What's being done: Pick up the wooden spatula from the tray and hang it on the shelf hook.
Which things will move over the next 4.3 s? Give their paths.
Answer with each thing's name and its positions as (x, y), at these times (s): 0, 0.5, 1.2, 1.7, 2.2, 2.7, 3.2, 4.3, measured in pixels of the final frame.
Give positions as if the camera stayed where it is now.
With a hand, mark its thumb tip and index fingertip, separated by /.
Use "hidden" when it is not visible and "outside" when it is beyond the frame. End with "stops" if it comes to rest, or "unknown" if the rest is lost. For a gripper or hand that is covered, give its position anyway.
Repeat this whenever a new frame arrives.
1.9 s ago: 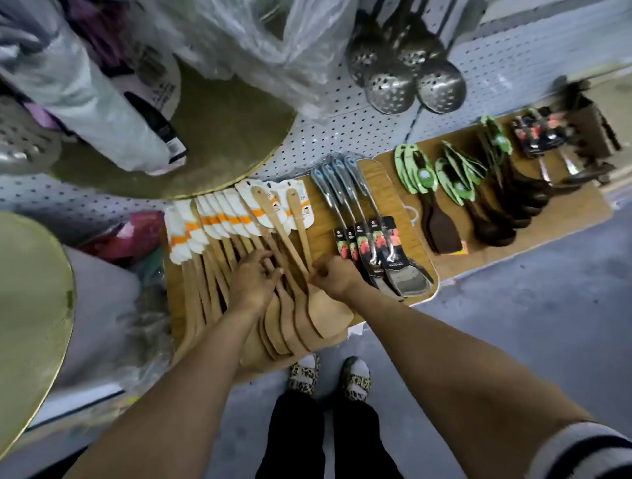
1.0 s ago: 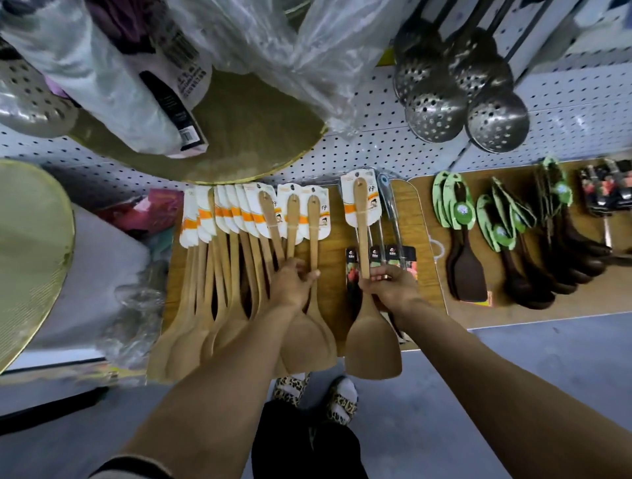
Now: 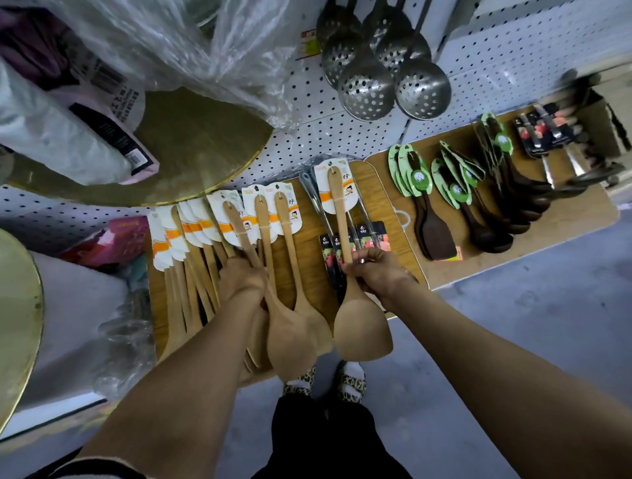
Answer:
wooden spatula with white and orange card: (349, 266) (437, 264) outside outside outside outside outside outside
wooden spatula with white and orange card: (268, 291) (347, 281) outside outside outside outside outside outside
left hand: (266, 267)/(259, 273) (361, 266)/(353, 261) outside outside outside outside outside outside
right hand: (343, 268)/(351, 260) (420, 264)/(435, 260) outside outside outside outside outside outside

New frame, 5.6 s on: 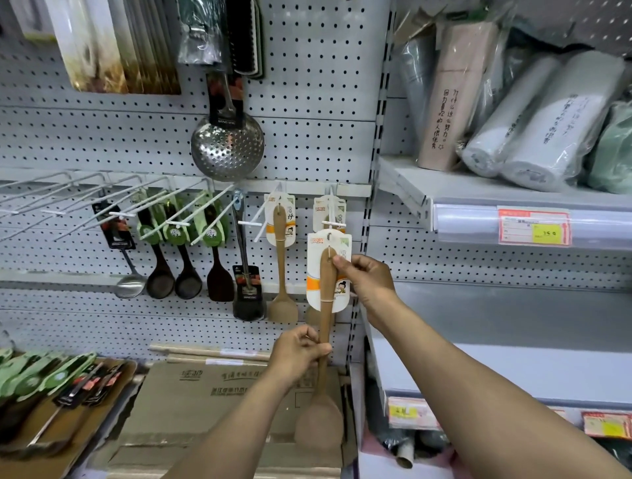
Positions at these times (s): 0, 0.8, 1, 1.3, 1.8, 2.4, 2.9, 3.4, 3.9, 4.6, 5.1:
wooden spatula with white and orange card: (324, 346) (326, 290) (326, 288) stops
left hand: (329, 344)/(321, 342) (325, 297)/(322, 296) (325, 297)/(322, 290) (301, 305)/(288, 283) (95, 369)/(65, 306) outside outside outside outside outside outside
right hand: (334, 256)/(334, 263) (336, 232)/(334, 234) (335, 240)/(336, 235) (332, 281)/(340, 257) (196, 337)/(194, 272) outside outside outside outside outside outside

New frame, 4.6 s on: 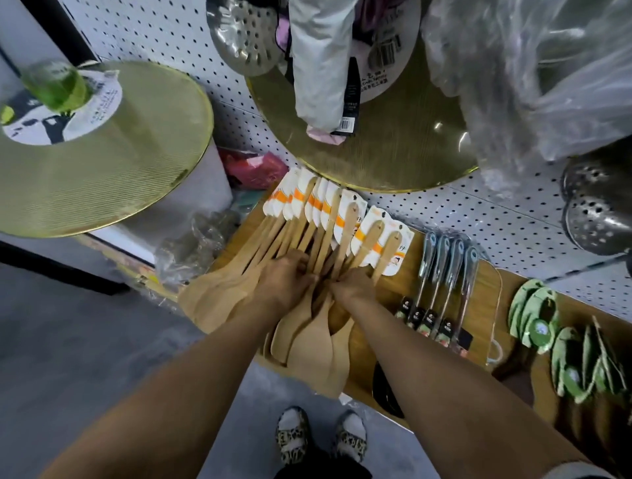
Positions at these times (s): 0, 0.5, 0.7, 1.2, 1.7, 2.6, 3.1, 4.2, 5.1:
wooden spatula with white and orange card: (333, 298) (355, 324) (361, 324) (372, 324) (408, 372) hidden hidden hidden hidden
pale wooden spatula with white and orange card: (312, 277) (331, 284) (332, 284) (332, 285) (339, 353) hidden hidden hidden hidden
left hand: (316, 279)/(308, 264) (339, 278)/(309, 254) (346, 282)/(315, 254) (327, 282)/(322, 272) (359, 348)/(337, 339) unknown
right hand: (326, 282)/(333, 288) (347, 306)/(352, 307) (353, 308)/(359, 307) (367, 307)/(370, 306) (410, 341)/(407, 344) unknown

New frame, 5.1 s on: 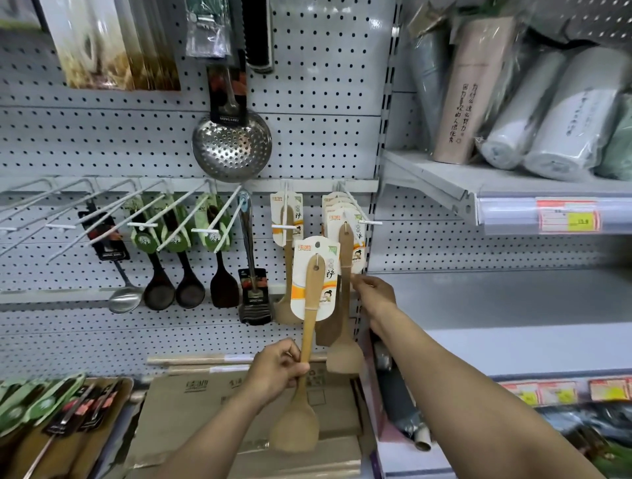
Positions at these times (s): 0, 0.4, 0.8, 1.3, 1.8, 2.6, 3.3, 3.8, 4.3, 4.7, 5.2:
wooden spatula with white and orange card: (346, 298) (347, 231) (347, 231) hidden hidden hidden hidden hidden hidden hidden hidden
pale wooden spatula with white and orange card: (305, 354) (335, 358) (345, 356) (350, 331) (343, 296) (330, 299) (330, 299) hidden hidden hidden hidden
left hand: (305, 366)/(296, 364) (334, 375)/(326, 372) (344, 369)/(335, 367) (352, 347)/(343, 345) (346, 313)/(339, 312) (307, 323)/(293, 291) outside unknown
right hand: (351, 272)/(351, 278) (355, 257)/(355, 266) (362, 256)/(364, 261) (359, 251)/(358, 251) (351, 234)/(349, 227) (349, 297)/(355, 264) outside unknown

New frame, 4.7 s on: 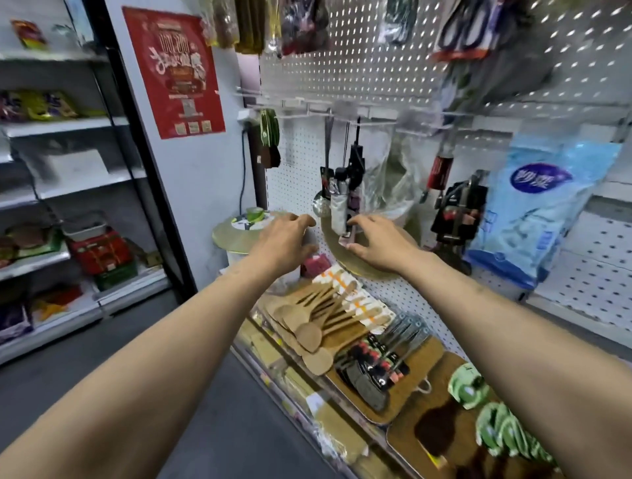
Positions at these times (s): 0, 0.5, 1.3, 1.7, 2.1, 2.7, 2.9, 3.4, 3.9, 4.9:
darker wooden spatula with white and orange card: (325, 317) (325, 317) (325, 317) (330, 317) (336, 324) (343, 333) (361, 354) outside hidden hidden
light wooden spatula with white and orange card: hidden hidden (317, 305) (317, 303) (316, 304) (313, 317) (325, 334) outside outside hidden
left hand: (315, 247)/(311, 222) (313, 269)/(312, 259) (333, 304)/(331, 299) (321, 297)/(317, 293) (319, 301)/(317, 294) (319, 315)/(315, 313) (333, 330)/(327, 330) outside outside unknown
right hand: (344, 248)/(349, 225) (336, 279)/(345, 276) (338, 311)/(341, 319) (329, 308)/(333, 312) (338, 312)/(342, 318) (344, 323)/(348, 326) (362, 345)/(366, 347) outside unknown

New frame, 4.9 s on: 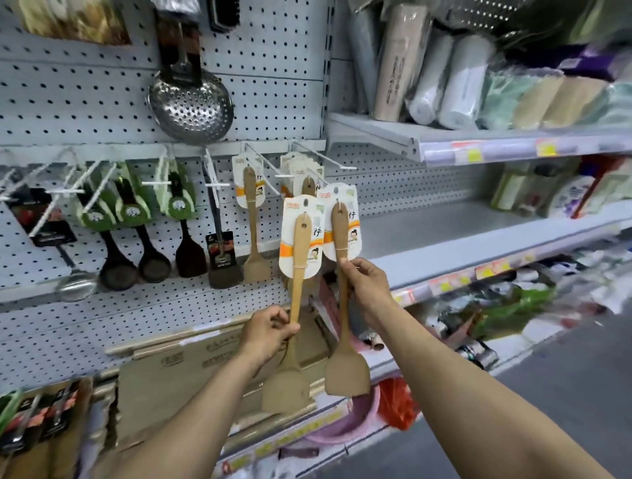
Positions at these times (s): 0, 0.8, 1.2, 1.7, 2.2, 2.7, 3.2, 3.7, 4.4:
darker wooden spatula with white and orange card: (344, 299) (330, 258) (326, 248) hidden hidden hidden hidden hidden hidden
light wooden spatula with white and orange card: (294, 314) (295, 286) (301, 286) (335, 284) (332, 274) (317, 250) (313, 242) stops
left hand: (297, 329)/(288, 328) (298, 295)/(291, 297) (305, 297)/(299, 299) (335, 297)/(329, 298) (334, 291)/(328, 291) (322, 266)/(317, 266) (317, 259)/(313, 257) (293, 255)/(279, 229) outside
right hand: (342, 261)/(341, 270) (325, 237)/(323, 241) (328, 222)/(327, 228) (345, 202)/(345, 207) (339, 200)/(342, 204) (322, 186)/(319, 187) (320, 184)/(317, 186) (324, 234)/(322, 210) outside

